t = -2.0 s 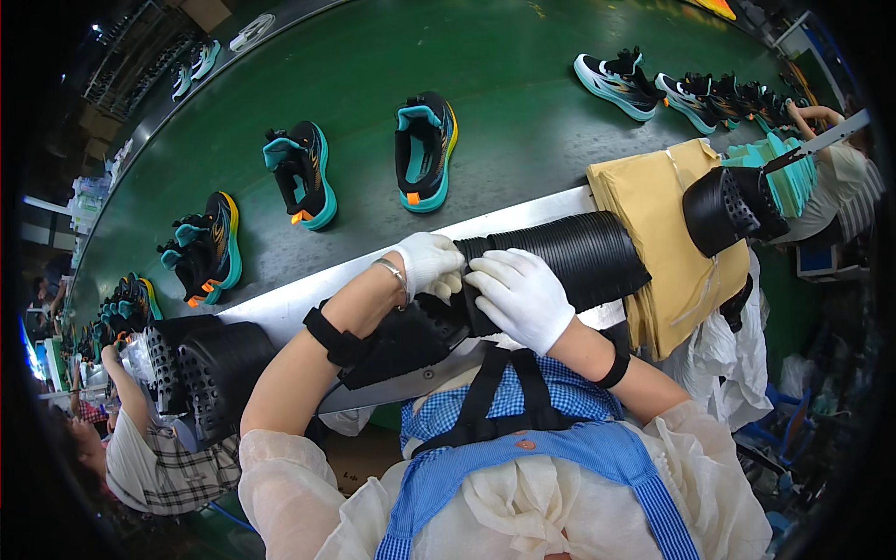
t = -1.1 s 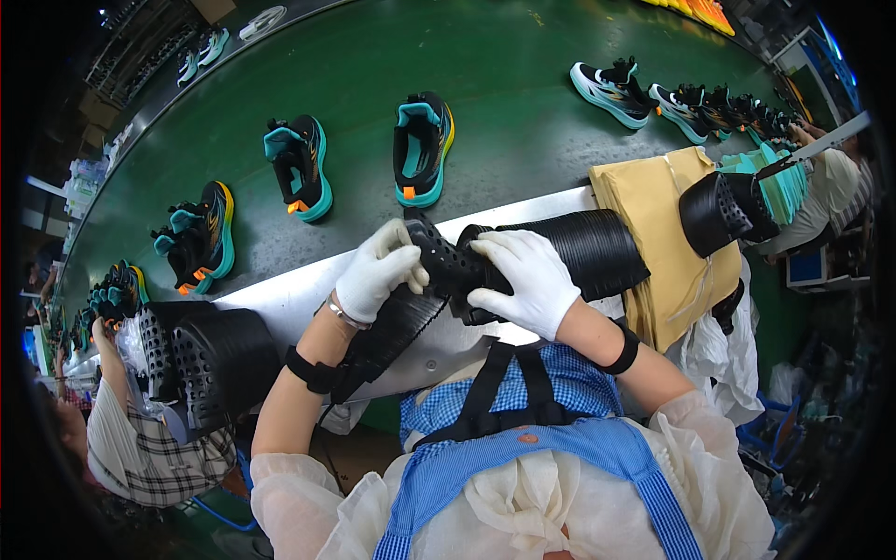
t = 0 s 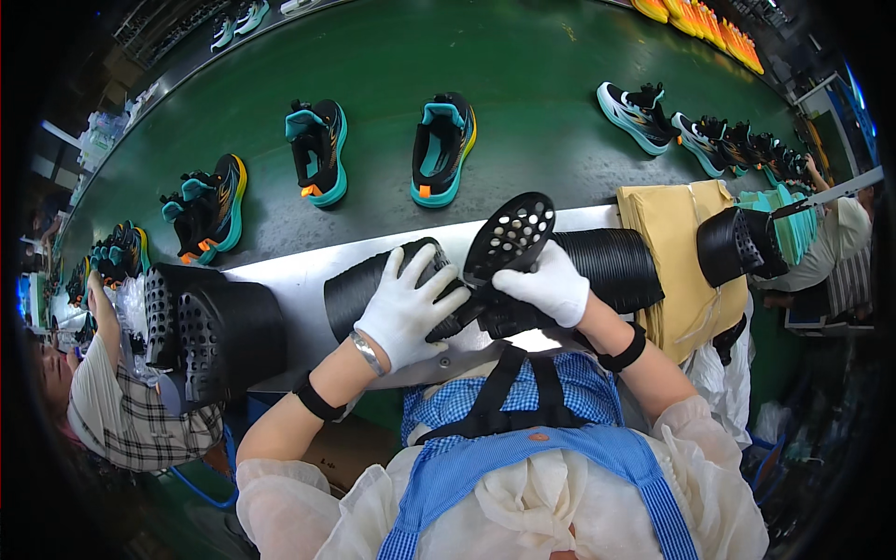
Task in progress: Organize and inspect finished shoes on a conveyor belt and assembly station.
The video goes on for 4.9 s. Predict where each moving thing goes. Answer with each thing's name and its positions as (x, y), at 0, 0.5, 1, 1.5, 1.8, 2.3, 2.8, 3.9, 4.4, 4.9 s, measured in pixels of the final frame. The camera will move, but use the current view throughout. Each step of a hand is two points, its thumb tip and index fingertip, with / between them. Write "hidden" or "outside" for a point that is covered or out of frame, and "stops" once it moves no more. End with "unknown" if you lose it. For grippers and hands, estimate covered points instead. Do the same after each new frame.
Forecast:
black sneaker with teal and yellow sole: (442, 148) (442, 148) (442, 148) (434, 131) (436, 134) (419, 135) (422, 128) (411, 135) stops
black perforated plastic shoe insert: (508, 241) (461, 239) (427, 184) (479, 145) hidden hidden hidden hidden hidden hidden
long stack of black plastic shoe inserts: (581, 277) (581, 277) (581, 277) (581, 277) (581, 277) (581, 277) (581, 277) (581, 277) (568, 275) (551, 269)
left hand: (442, 344)/(463, 291) (455, 219)/(457, 190) (388, 157)/(399, 136) (475, 185)/(470, 174) (489, 185)/(480, 178) (479, 198)/(465, 195) (431, 189)/(423, 177) (316, 309)/(278, 281) (517, 296)/(510, 276) (472, 296)/(451, 258)
right hand: (498, 282)/(491, 264) (491, 279)/(504, 235) (464, 215)/(484, 190) (491, 150)/(517, 158) (459, 145)/(473, 141) (420, 147)/(427, 153) (434, 141)/(438, 134) (604, 261)/(613, 241) (620, 283)/(634, 262) (633, 274)/(646, 250)

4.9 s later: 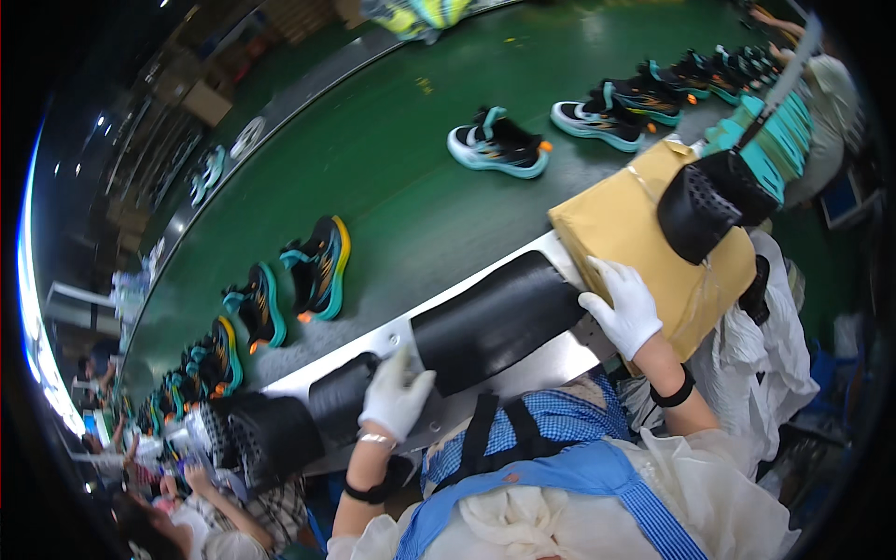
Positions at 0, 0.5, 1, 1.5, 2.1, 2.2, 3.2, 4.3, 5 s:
black sneaker with teal and yellow sole: (319, 269) (320, 269) (300, 276) (285, 285) stops
black and white sneaker with pale teal sole: (498, 146) (498, 146) (498, 146) (477, 146) (537, 139) (532, 136) (424, 216) (425, 217) (417, 234)
black and white sneaker with pale teal sole: (598, 119) (598, 119) (598, 119) (598, 119) (596, 127) (593, 127) (480, 208) (460, 206) (460, 206)
left hand: (429, 372)/(407, 342) (316, 309)/(308, 302) (298, 293)/(290, 292) (527, 166)/(509, 153) (599, 164)/(584, 154) (594, 163)/(578, 153) (469, 254)/(465, 235) (469, 260)/(471, 228) (488, 340)/(475, 279)
right hand: (589, 299)/(599, 265) (650, 306)/(647, 286) (645, 310)/(640, 292) (634, 314)/(630, 298) (630, 320)/(626, 302) (631, 320)/(626, 302) (655, 297)/(650, 282) (731, 233)/(721, 211) (724, 235)/(705, 198)

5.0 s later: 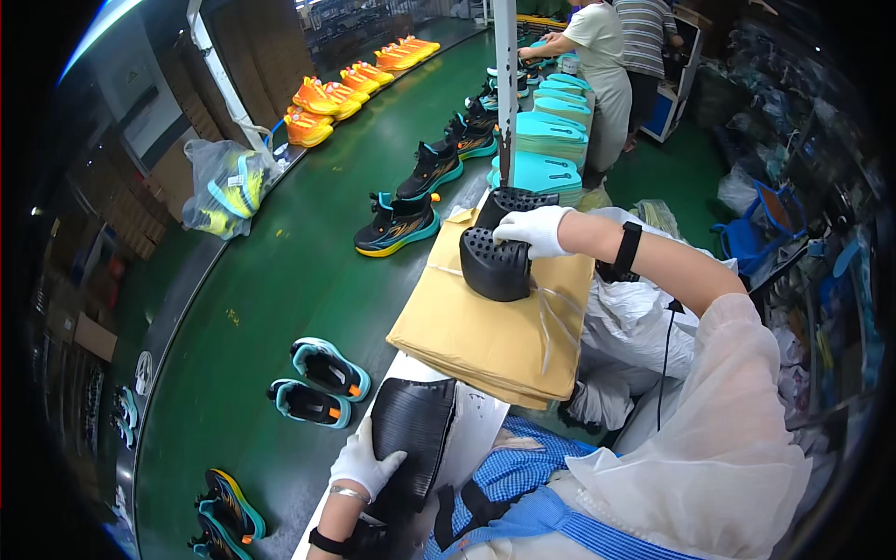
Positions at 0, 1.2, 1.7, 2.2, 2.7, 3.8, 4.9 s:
black and white sneaker with pale teal sole: (309, 403) (309, 403) (309, 403) (303, 411) (298, 410) (293, 425) (272, 448)
black perforated plastic shoe insert: hidden (232, 466) (283, 424) hidden hidden hidden hidden
left hand: (403, 456)/(365, 418) (189, 439)/(195, 441) (292, 438)/(294, 436) (328, 449)/(323, 429) (342, 434)/(339, 423) (335, 438)/(330, 434) (295, 482)/(285, 461)
right hand: (532, 253)/(497, 240) (251, 475)/(264, 444) (286, 421)/(304, 399) (304, 419)/(308, 411) (299, 425)/(306, 411) (291, 424)/(301, 408) (574, 207)/(555, 191)

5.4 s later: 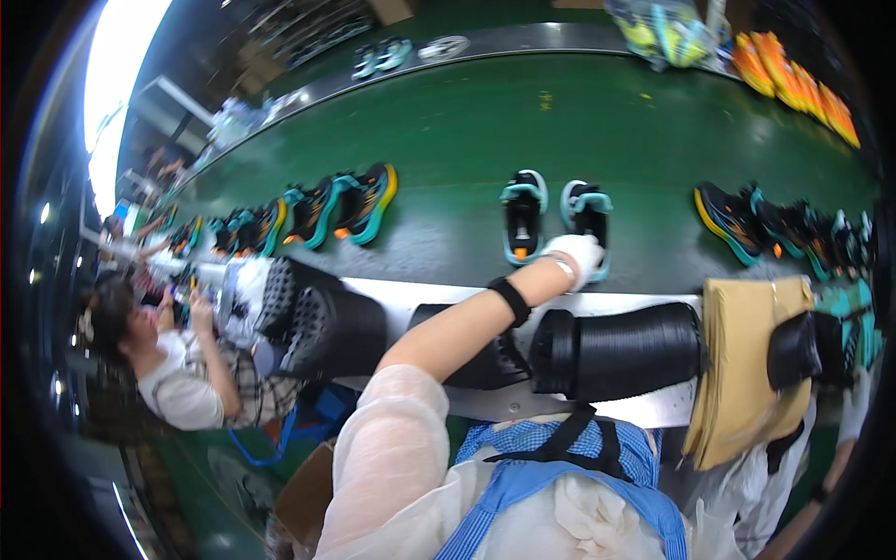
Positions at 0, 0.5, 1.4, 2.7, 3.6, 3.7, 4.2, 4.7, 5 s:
black and white sneaker with pale teal sole: (524, 216) (524, 216) (524, 216) (524, 216) (524, 216) (524, 216) (524, 216) (439, 205) (453, 216)
black and white sneaker with pale teal sole: (588, 224) (588, 216) (588, 216) (544, 219) (539, 212) (564, 214) (541, 216) (485, 218) (495, 216)
black perforated plastic shoe insert: hidden (780, 275) (619, 241) (568, 239) hidden hidden hidden hidden hidden
left hand: (594, 270)/(587, 264) (674, 286)/(659, 227) (615, 231)/(620, 211) (563, 272)/(552, 267) (552, 286)/(553, 282) (573, 286)/(571, 284) (554, 286)/(546, 276) (467, 236)/(468, 207) (408, 311)/(407, 317)
right hand: (850, 399)/(861, 370) (802, 319)/(804, 288) (633, 294)/(644, 269) (584, 238)/(597, 261) (534, 229)/(546, 224) (559, 224)/(572, 221) (539, 229)/(552, 227) (569, 305)/(580, 299) (498, 380)/(499, 365)

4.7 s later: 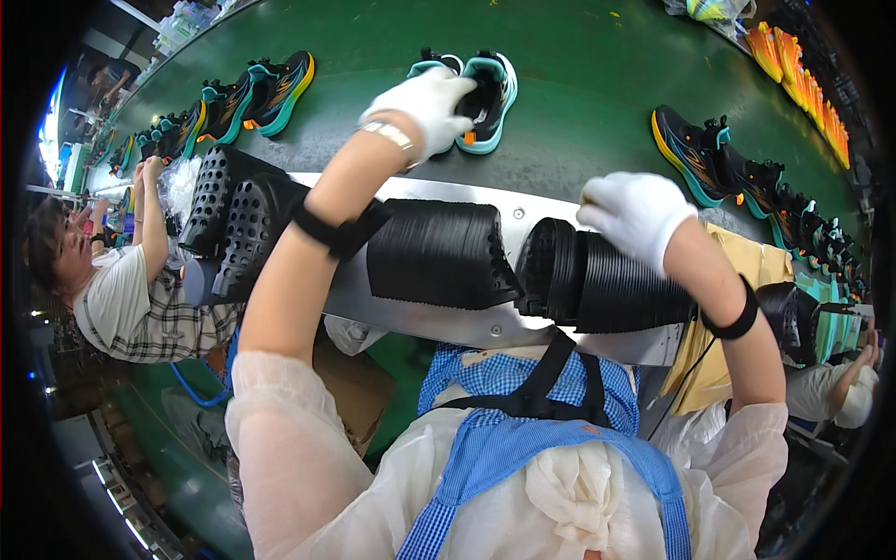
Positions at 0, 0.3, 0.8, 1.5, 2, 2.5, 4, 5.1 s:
black and white sneaker with pale teal sole: (431, 77) (445, 93) (445, 93) (445, 93) (445, 93) (445, 93) (392, 83) (380, 100)
black and white sneaker with pale teal sole: (484, 101) (498, 100) (498, 100) (498, 100) (498, 100) (498, 100) (444, 77) (435, 89)
black sneaker with teal and yellow sole: (692, 155) (692, 155) (692, 155) (692, 155) (692, 155) (646, 130) (627, 126) (627, 126)
left hand: (463, 118)/(464, 85) (373, 208)/(369, 217) (381, 223)/(393, 224) (334, 194)/(328, 182) (699, 204)/(705, 177) (677, 171)/(664, 155) (447, 101)/(426, 89) (435, 232)/(448, 230)
right hand: (588, 217)/(598, 211) (497, 300)/(499, 282) (557, 325)/(566, 304) (787, 355)/(804, 337) (780, 359)/(791, 337) (776, 363)/(792, 335) (732, 360)/(737, 341) (458, 302)/(429, 254)

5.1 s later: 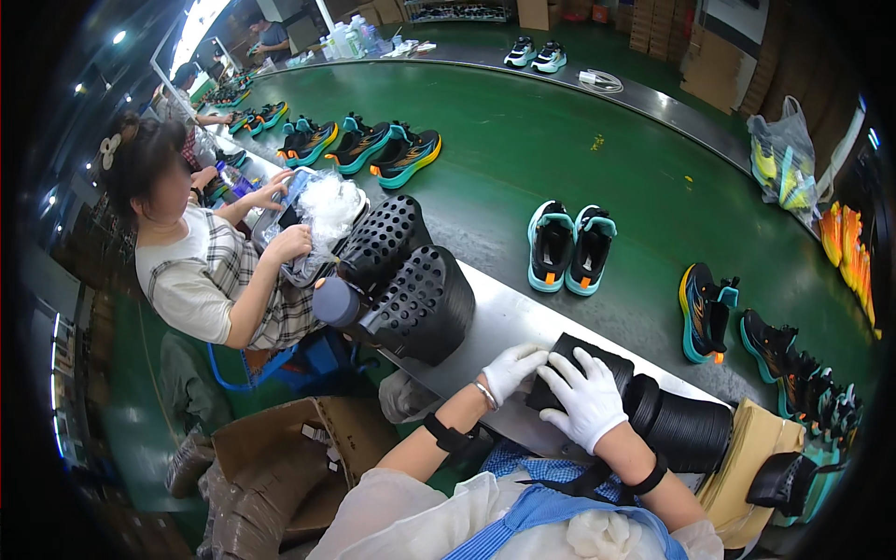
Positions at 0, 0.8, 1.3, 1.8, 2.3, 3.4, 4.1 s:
black sneaker with teal and yellow sole: (706, 311) (706, 311) (706, 311) (706, 311) (694, 298) (669, 293) (670, 291)
black sneaker with teal sole: (767, 344) (767, 344) (767, 344) (767, 344) (767, 344) (767, 344) (734, 320)
black perforated plastic shoe insert: hidden (603, 293) (688, 387) (688, 392) (706, 331) hidden hidden
left hand: (547, 355)/(553, 357) (571, 302)/(576, 297) (652, 401)/(666, 385) (711, 340)/(705, 340) (679, 349)/(687, 329) (671, 361)/(667, 351) (655, 329)/(650, 318)
right hand: (547, 415)/(544, 370) (600, 378)/(640, 320) (690, 428)/(721, 379) (679, 430)/(682, 418) (718, 340)/(721, 350) (677, 303)/(688, 309) (738, 326)/(738, 327)

